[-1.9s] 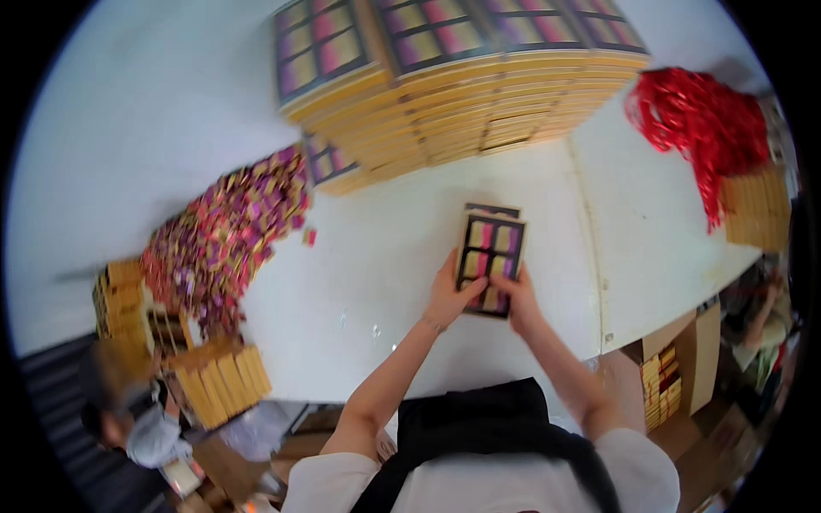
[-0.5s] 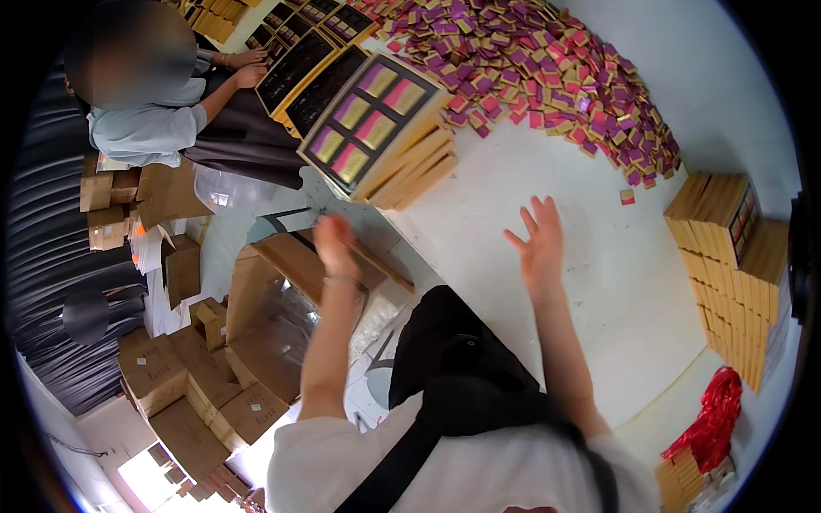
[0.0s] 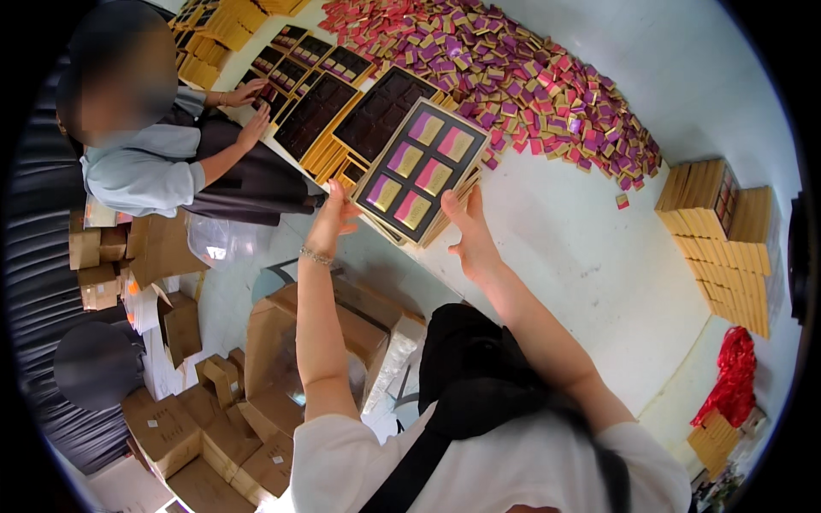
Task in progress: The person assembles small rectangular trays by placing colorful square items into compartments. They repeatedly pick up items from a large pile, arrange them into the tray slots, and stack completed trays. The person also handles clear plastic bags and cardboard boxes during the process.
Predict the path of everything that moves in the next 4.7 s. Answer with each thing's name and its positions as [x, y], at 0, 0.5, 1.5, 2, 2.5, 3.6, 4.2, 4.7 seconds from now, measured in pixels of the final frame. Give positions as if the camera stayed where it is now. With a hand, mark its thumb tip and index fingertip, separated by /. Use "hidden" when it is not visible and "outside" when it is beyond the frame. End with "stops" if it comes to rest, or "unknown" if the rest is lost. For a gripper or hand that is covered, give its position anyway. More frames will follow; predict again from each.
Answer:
stack of filled gold trays: [421, 171] [432, 182] [758, 191] [762, 197] stops
stack of filled gold trays: [436, 205] [436, 205] [436, 205] [436, 205] [439, 197] [755, 356] hidden [790, 293]
left hand: [332, 177]/[347, 186] [403, 198]/[406, 181] [750, 185]/[744, 188] [527, 276]/[531, 270] [365, 219]/[399, 224] [762, 318]/[753, 332] [785, 303]/[793, 261] [763, 290]/[782, 281]
right hand: [452, 190]/[474, 185] [454, 204]/[464, 188] [760, 241]/[768, 243] [664, 259]/[673, 247] [458, 204]/[468, 197] [760, 372]/[751, 340] unknown

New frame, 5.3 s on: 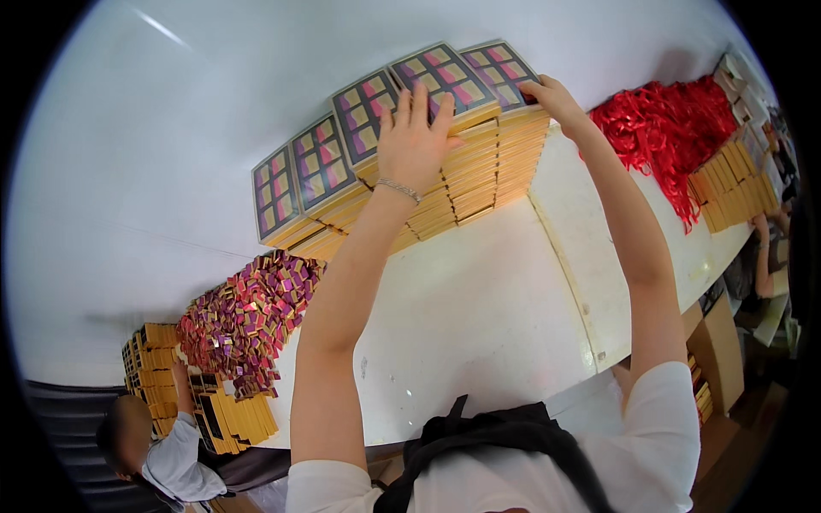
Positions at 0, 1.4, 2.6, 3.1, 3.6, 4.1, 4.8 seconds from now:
stack of filled gold trays: [500, 77] [506, 54] [512, 69] [512, 69] [512, 69] [512, 69] hidden
left hand: [460, 138]/[448, 97] [486, 118]/[464, 83] [330, 257]/[342, 248] [359, 270]/[354, 257] [363, 280]/[358, 262] [363, 411]/[358, 405] [228, 448]/[247, 431]
right hand: [522, 86]/[528, 87] [535, 55]/[533, 48] [472, 217]/[465, 216] [532, 197]/[543, 187] [531, 183]/[534, 174] [460, 316]/[455, 299] [212, 408]/[224, 397]

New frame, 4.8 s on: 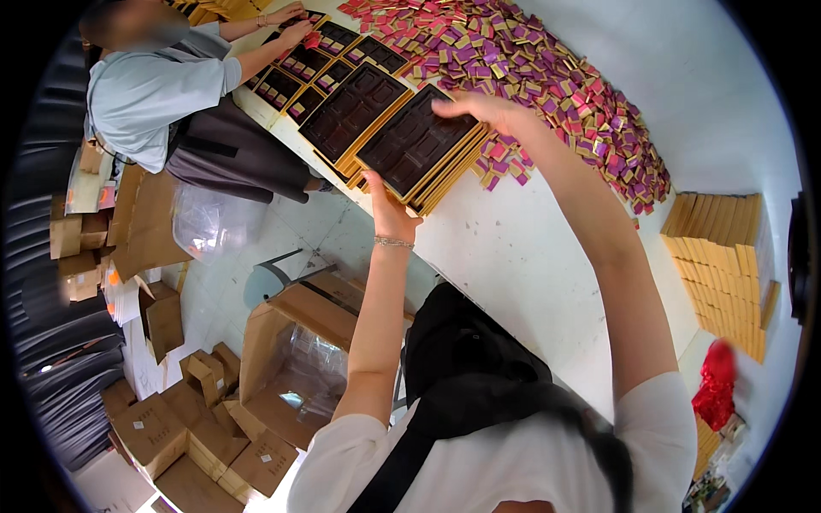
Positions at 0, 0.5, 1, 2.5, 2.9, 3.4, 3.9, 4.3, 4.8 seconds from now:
stack of empty gold trays: [418, 144] [418, 149] [450, 212] [537, 296] [538, 281] [536, 284] [538, 284] hidden hidden
gold tray with dark insert: hidden hidden hidden [670, 269] [670, 269] [670, 269] [609, 256] [628, 283] [617, 296]
gold tray with dark insert: hidden hidden hidden hidden hidden hidden hidden [581, 253] [572, 275]
left hand: [357, 173]/[389, 169] [363, 183]/[392, 167] [430, 221]/[447, 215] [529, 248]/[535, 251] [547, 269]/[529, 233] [563, 224]/[572, 213] [538, 312]/[586, 279] [546, 266]/[590, 244] [499, 333]/[542, 323]
right hand: [436, 103]/[439, 106] [456, 119]/[445, 129] [533, 218]/[509, 216] [597, 302]/[577, 288] [610, 282]/[623, 282] [619, 292]/[628, 288] [598, 269]/[610, 241] [620, 307]/[629, 295] [557, 302]/[583, 266]

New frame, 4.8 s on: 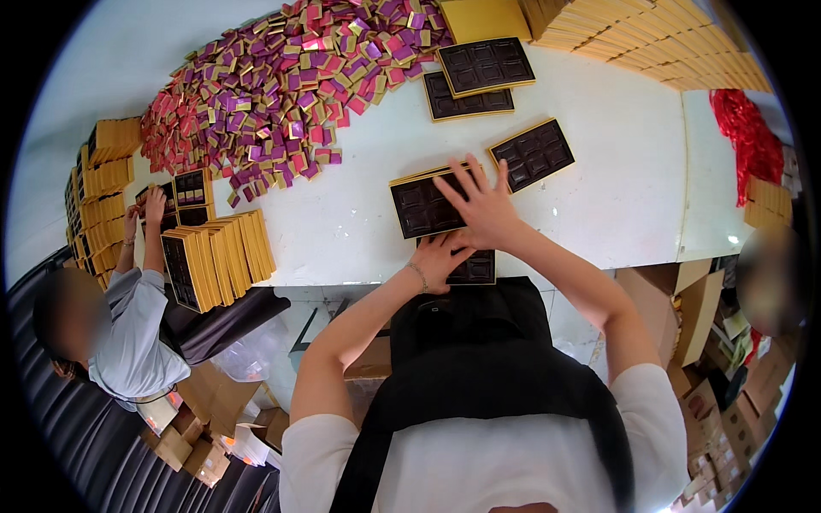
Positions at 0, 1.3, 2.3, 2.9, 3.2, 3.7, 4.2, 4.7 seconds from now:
gold tray with dark insert: [531, 155] [531, 155] [532, 152] [513, 123] [513, 123] [513, 123] [481, 136] [469, 137]
gold tray with dark insert: [468, 99] [468, 99] [468, 99] [469, 79] [454, 85] stops
gold tray with dark insert: [485, 65] [485, 65] [485, 65] [480, 57] [519, 83] [563, 99] [550, 81] [414, 216]
gold tray with dark insert: [459, 265] [488, 263] [435, 261] [500, 211] [500, 211] [493, 190] [486, 191] [486, 191]
gold tray with dark insert: [434, 201] [381, 126] [375, 122] stops
gold tray with dark insert: hidden [431, 127] [393, 169] stops
left hand: [446, 286]/[478, 246] [393, 156]/[422, 101] [463, 289]/[472, 232] [485, 126]/[456, 89] [475, 134]/[459, 98] [509, 214]/[515, 168] [496, 137]/[485, 100] [387, 235]/[373, 209]
right hand: [463, 224]/[446, 175] [506, 281]/[484, 243] [519, 170]/[534, 142] [501, 97]/[490, 40] [528, 132]/[520, 70] [564, 142]/[566, 93] [557, 119]/[559, 74] [474, 103]/[462, 48]

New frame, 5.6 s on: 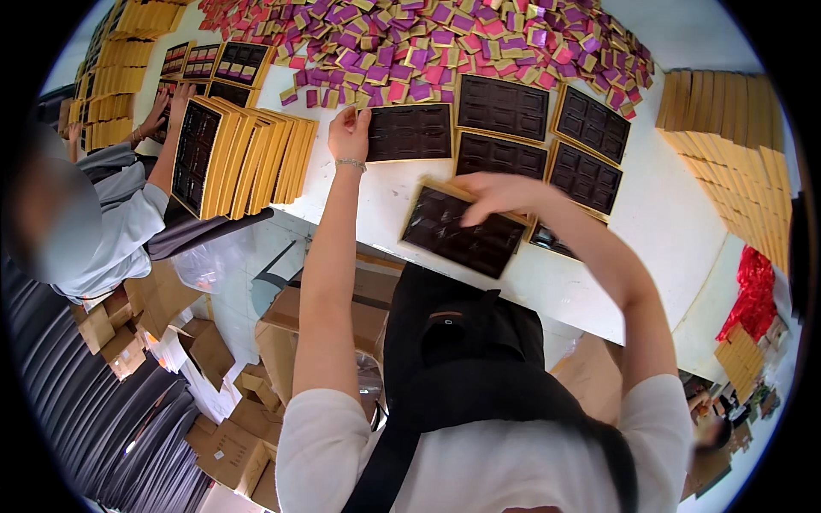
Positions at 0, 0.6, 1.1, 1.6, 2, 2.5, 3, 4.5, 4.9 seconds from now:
stack of empty gold trays: [237, 160] [237, 160] [237, 160] [237, 160] [237, 160] [237, 160] [237, 160] [366, 162] [659, 215]
gold tray with dark insert: [408, 132] [414, 108] stops
gold tray with dark insert: [464, 230] [408, 164] stops
gold tray with dark insert: [486, 220] [486, 220] [486, 220] [495, 221] [503, 217] [509, 224] stops
gold tray with dark insert: [196, 156] [196, 156] [251, 207] [405, 224] [415, 213] [422, 217] [416, 219] stops
left hand: [358, 110]/[346, 110] [362, 199]/[312, 165] [275, 246]/[208, 210] [384, 249]/[371, 197] [405, 239]/[387, 185] [424, 251]/[425, 193] [252, 236]/[257, 216] [321, 127]/[357, 119] [664, 197]/[655, 206]
right hand: [471, 219]/[444, 188] [399, 157]/[399, 127] [287, 222]/[307, 164] [462, 227]/[475, 193] [469, 222]/[482, 188] [568, 147]/[588, 129] [396, 104]/[422, 69] [479, 141]/[447, 124] [690, 261]/[677, 226]

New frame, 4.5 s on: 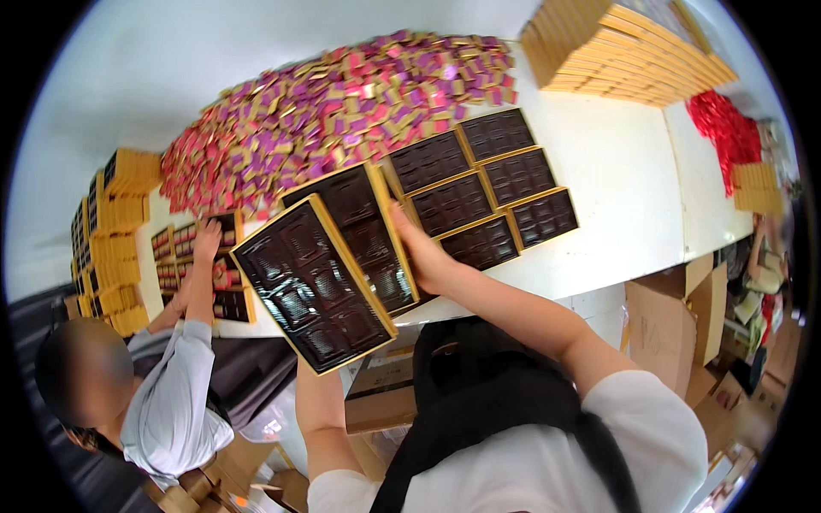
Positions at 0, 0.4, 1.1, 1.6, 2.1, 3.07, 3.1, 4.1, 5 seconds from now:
stack of empty gold trays: [336, 267] [575, 149] [601, 115] [611, 104] [607, 110] stops
pink and gold square packet: hidden hidden hidden [510, 88] [510, 88] [503, 121] [502, 122] [496, 128] [496, 128]
pink and gold square packet: hidden hidden hidden hidden hidden [503, 81] [503, 81] [502, 88] [503, 122]
left hand: [296, 259]/[318, 242] [567, 135]/[571, 147] [555, 100]/[528, 86] [639, 122]/[641, 109] [484, 103]/[482, 91] [490, 143]/[488, 123] [492, 149]/[491, 124] [488, 134]/[480, 120] [513, 164]/[487, 135]
right hand: [394, 208]/[376, 210] [626, 158]/[595, 144] [624, 119]/[606, 117] [627, 133]/[613, 121] [508, 115]/[512, 105] [505, 153]/[507, 126] [505, 156]/[507, 126] [507, 88]/[502, 87] [509, 124]/[501, 121]

